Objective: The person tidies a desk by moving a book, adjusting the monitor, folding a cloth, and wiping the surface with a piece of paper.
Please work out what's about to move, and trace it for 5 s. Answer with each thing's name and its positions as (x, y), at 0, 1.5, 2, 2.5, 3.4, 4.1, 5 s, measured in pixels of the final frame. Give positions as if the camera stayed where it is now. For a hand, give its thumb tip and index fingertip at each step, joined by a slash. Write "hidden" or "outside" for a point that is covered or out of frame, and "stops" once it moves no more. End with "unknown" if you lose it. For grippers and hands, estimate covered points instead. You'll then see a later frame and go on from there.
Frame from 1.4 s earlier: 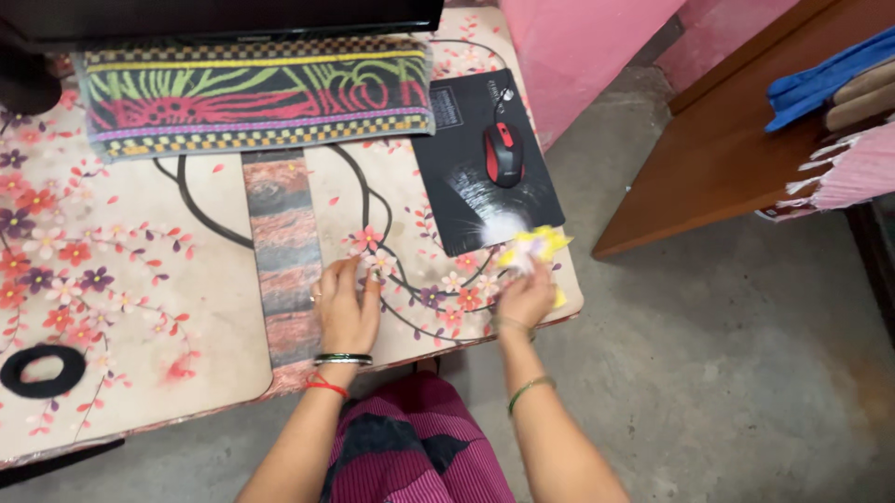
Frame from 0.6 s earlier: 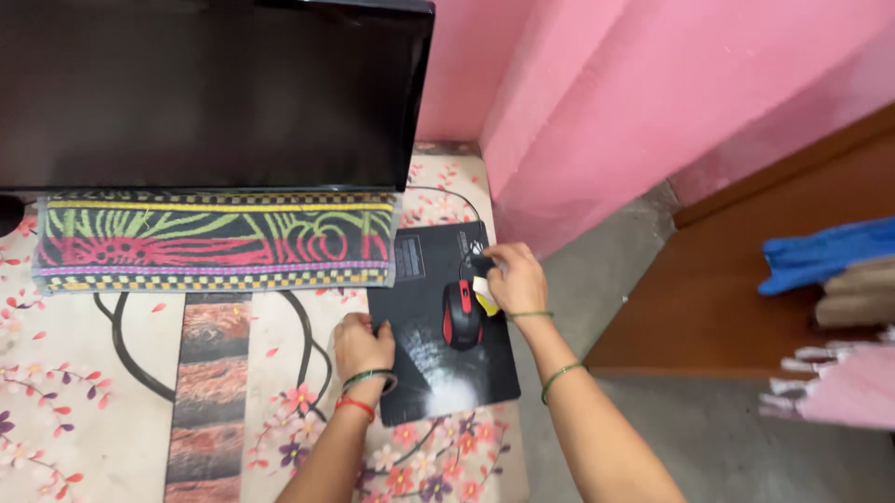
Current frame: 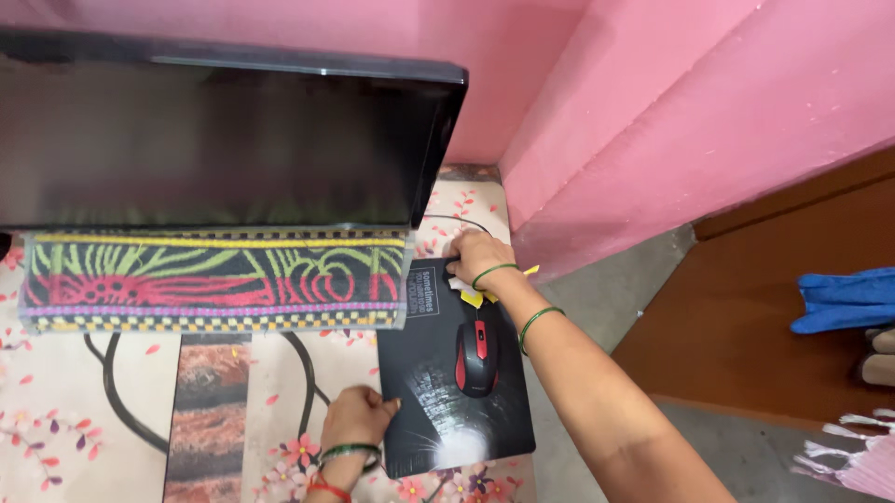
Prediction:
yellow and white cloth: (473, 292) (509, 252) (487, 282) (470, 226) (461, 207) (498, 278) (508, 329)
black mouse pad: (453, 367) (454, 281) (460, 274) (458, 284) (465, 290) (464, 282) (452, 281)
black and red computer mouse: (477, 358) (476, 258) (452, 286) (441, 301) stops
left hand: (397, 404)/(377, 413) (391, 370)/(386, 373) (391, 366)/(385, 372) (387, 375)/(387, 385) (388, 378)/(388, 384) (388, 370)/(389, 381) (385, 367)/(388, 374)
right hand: (450, 273)/(451, 258) (458, 281)/(503, 263) (434, 314)/(478, 296) (475, 200)/(481, 184) (469, 161)/(453, 149) (507, 283)/(527, 280) (514, 345)/(534, 335)

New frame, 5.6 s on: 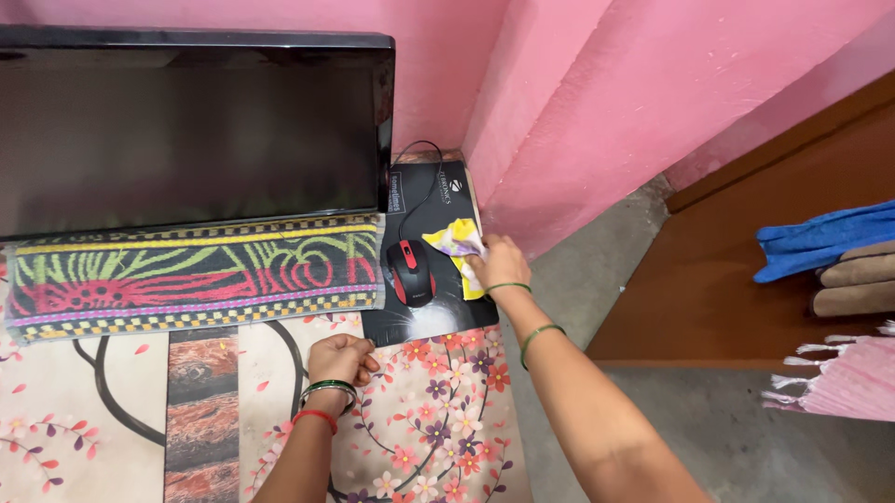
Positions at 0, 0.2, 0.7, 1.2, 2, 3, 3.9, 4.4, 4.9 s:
yellow and white cloth: (459, 249) (450, 244) (460, 244) (468, 252) (440, 277) (451, 292) (364, 415) (366, 394) (558, 381)
left hand: (368, 345)/(369, 350) (369, 346)/(369, 351) (371, 346)/(372, 351) (367, 352)/(368, 360) (361, 335)/(362, 353) (351, 327)/(358, 351) (294, 435)/(291, 419) (261, 451)/(253, 427) (262, 478)/(227, 433)
right hand: (471, 257)/(485, 240) (463, 252)/(485, 239) (471, 252)/(487, 245) (476, 262)/(490, 258) (437, 307)/(441, 283) (462, 304)/(465, 284) (380, 442)/(360, 415) (371, 424)/(354, 393) (550, 409)/(557, 387)

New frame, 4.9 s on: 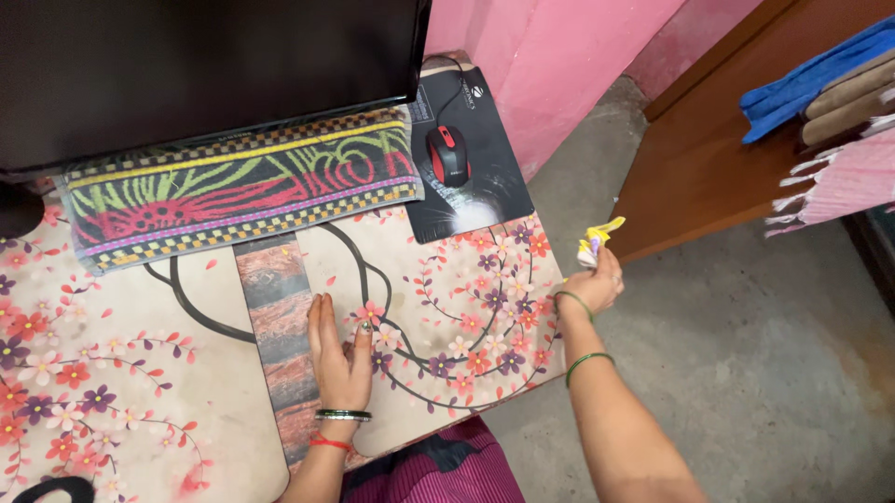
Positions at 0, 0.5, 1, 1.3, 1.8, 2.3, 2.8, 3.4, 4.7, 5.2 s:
yellow and white cloth: (596, 243) (408, 229) (398, 212) (291, 339) (320, 358) (536, 291) (501, 329) (544, 326) (233, 280) (87, 261)
black hair band: (53, 493) (53, 493) (53, 493) (53, 493) (53, 493) (53, 493) (53, 493) (53, 493) outside outside
left hand: (363, 326)/(326, 295) (276, 336)/(265, 321) (251, 345)/(272, 328) (250, 354)/(266, 347) (259, 418)/(269, 406) (336, 432)/(331, 416) (373, 423)/(347, 415) (380, 419)/(343, 412) (66, 502)/outside outside
right hand: (591, 268)/(595, 248) (429, 254)/(420, 225) (413, 246)/(403, 214) (331, 340)/(291, 332) (348, 371)/(315, 366) (550, 318)/(541, 286) (535, 357)/(524, 328) (559, 350)/(560, 322) (239, 305)/(234, 277) (112, 304)/(94, 281)

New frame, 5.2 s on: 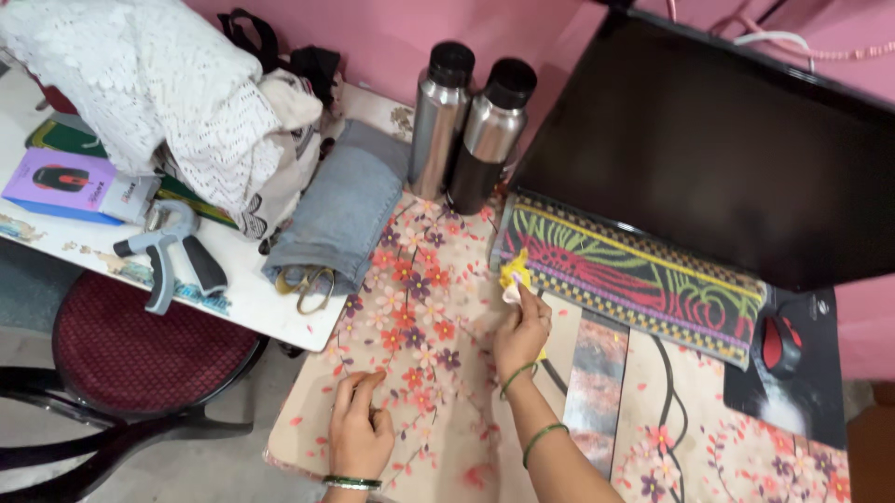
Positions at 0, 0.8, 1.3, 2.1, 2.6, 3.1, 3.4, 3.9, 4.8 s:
yellow and white cloth: (515, 278) (363, 349) (388, 332) (346, 502) outside outside (657, 470) (568, 502) (634, 436)
black hair band: (364, 429) (310, 430) (265, 484) outside (377, 496) (417, 454) (458, 431) (525, 439) (590, 427)
left hand: (373, 414)/(379, 377) (320, 420)/(292, 391) (282, 467)/(253, 432) (269, 483)/(246, 452) (367, 455)/(362, 426) (404, 436)/(411, 422) (447, 432)/(451, 414) (512, 437)/(517, 441) (463, 368)/(425, 344)
right hand: (508, 315)/(506, 292) (363, 391)/(351, 372) (407, 355)/(397, 334) outside outside outside outside/(677, 493) outside/(579, 499) (544, 375)/(562, 356)

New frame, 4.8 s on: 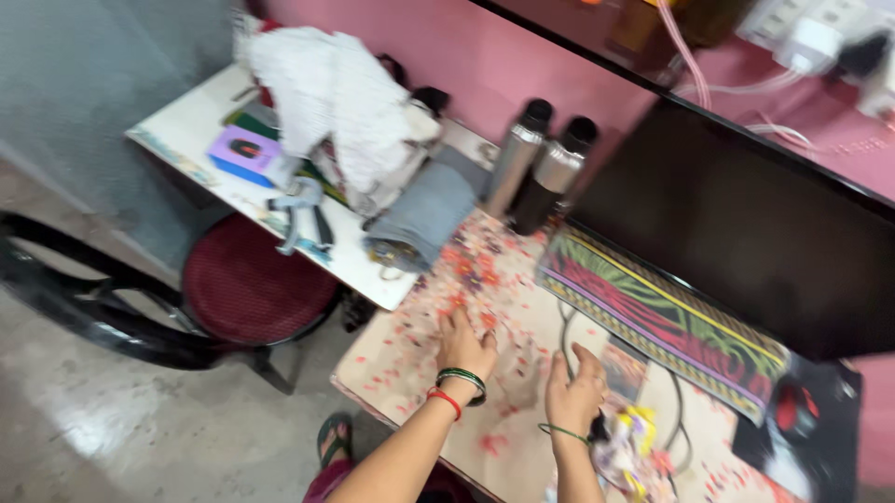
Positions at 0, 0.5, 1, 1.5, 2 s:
grey and black hand gripper: (301, 214) (301, 214) (306, 225) (318, 302) (273, 451)
left hand: (490, 335)/(463, 310) (348, 241)/(297, 226) (349, 260)/(290, 232) (339, 314)/(343, 312) (292, 436)/(302, 443)
right hand: (558, 357)/(578, 346) (357, 273)/(366, 258) (369, 289)/(380, 275) (347, 340)/(352, 322) (287, 473)/(291, 451)

